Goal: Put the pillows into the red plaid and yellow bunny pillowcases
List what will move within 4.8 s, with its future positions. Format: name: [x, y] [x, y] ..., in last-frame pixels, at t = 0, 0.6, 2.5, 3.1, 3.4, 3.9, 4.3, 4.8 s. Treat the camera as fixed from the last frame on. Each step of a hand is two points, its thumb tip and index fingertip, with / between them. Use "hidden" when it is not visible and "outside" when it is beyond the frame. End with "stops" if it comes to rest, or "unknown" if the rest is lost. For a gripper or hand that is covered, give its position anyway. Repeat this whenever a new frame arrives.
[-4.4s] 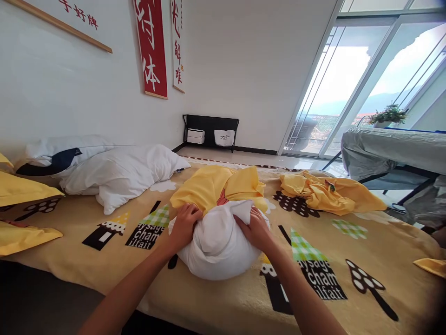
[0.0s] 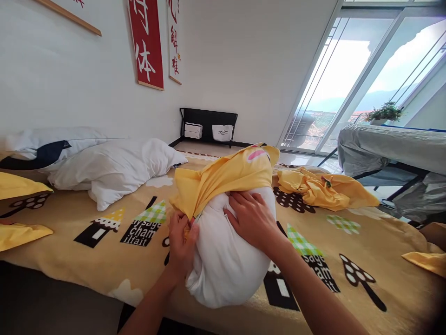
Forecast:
white pillow: [229, 249] [219, 255] [173, 180] [177, 186] [172, 189] [180, 188] [165, 173] [156, 196]
yellow bunny pillowcase: [222, 177] [207, 181] [214, 180] [212, 181] [211, 183] [215, 186] [186, 209] [182, 231]
left hand: [197, 227]/[195, 234] [198, 221]/[192, 239] [181, 205]/[187, 205] [183, 222]/[182, 230] [179, 223]/[181, 230] [187, 218]/[185, 224] [156, 196]/[153, 201] [138, 215]/[134, 221]
right hand: [226, 208]/[228, 205] [214, 209]/[207, 196] [179, 205]/[160, 200] [184, 215]/[178, 216] [178, 214]/[166, 213] [171, 208]/[175, 204] [212, 186]/[205, 179] unknown

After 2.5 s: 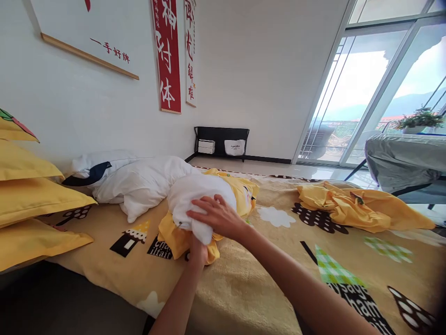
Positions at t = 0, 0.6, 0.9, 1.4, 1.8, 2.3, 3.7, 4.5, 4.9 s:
white pillow: [199, 195] [199, 201] [198, 203] [202, 202] [193, 189] [185, 209] [236, 223] [240, 229] [234, 237]
yellow bunny pillowcase: [233, 195] [232, 197] [232, 198] [235, 201] [212, 223] [208, 244] [263, 289] [264, 295] [271, 299]
left hand: [204, 219]/[209, 220] [207, 236]/[207, 244] [204, 237]/[205, 244] [211, 232]/[209, 238] [187, 210]/[183, 214] [172, 226]/[167, 231] [193, 234]/[193, 241] [194, 213]/[190, 220] [214, 210]/[212, 207]
right hand: [204, 219]/[188, 214] [206, 229]/[201, 230] [204, 227]/[193, 226] [194, 222]/[197, 218] [236, 201]/[228, 195] unknown

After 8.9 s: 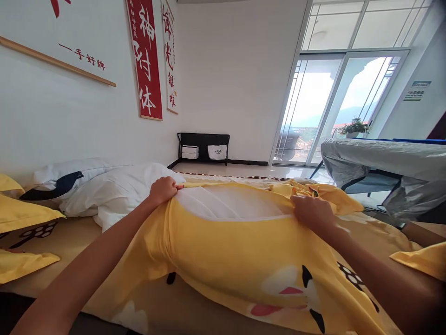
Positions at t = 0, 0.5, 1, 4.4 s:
white pillow: [230, 205] [219, 218] [223, 213] [218, 200]
yellow bunny pillowcase: [237, 251] [224, 262] [223, 261] [223, 255]
left hand: [176, 193]/[170, 194] [183, 217]/[176, 230] [182, 207]/[166, 214] [146, 187]/[160, 182]
right hand: [298, 207]/[293, 210] [254, 236]/[264, 241] [271, 219]/[289, 229] [287, 191]/[287, 200]

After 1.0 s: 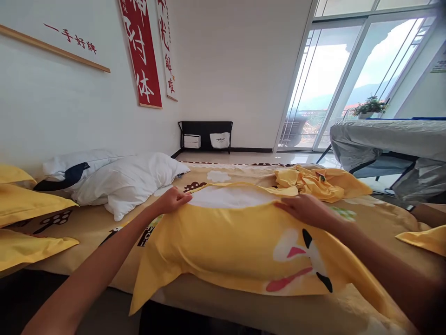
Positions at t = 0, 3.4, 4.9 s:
white pillow: [230, 197] [225, 185] [222, 194]
yellow bunny pillowcase: [233, 240] [234, 235] [225, 234]
left hand: [190, 193]/[174, 200] [153, 174]/[166, 169] [196, 179]/[197, 172]
right hand: [280, 202]/[298, 211] [297, 173]/[296, 182] [245, 186]/[241, 177]

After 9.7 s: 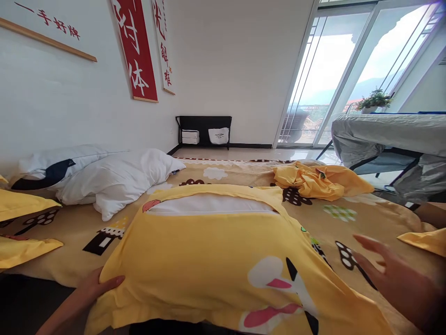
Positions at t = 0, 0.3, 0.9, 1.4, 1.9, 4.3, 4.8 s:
white pillow: [213, 206] [198, 209] [186, 211] [191, 211] [199, 214] hidden [203, 216]
yellow bunny pillowcase: [213, 256] [204, 257] [214, 270] [211, 274] [230, 257] [261, 222] [261, 228]
left hand: [126, 274]/[128, 273] [118, 284]/[128, 268] [216, 230]/[228, 223] [245, 222]/[238, 217] [258, 224]/[261, 214] unknown
right hand: [339, 235]/[337, 223] [240, 204]/[238, 191] [239, 218]/[236, 203] [263, 185]/[256, 182] [275, 184]/[268, 182] [295, 189]/[283, 182] [296, 189]/[285, 183]

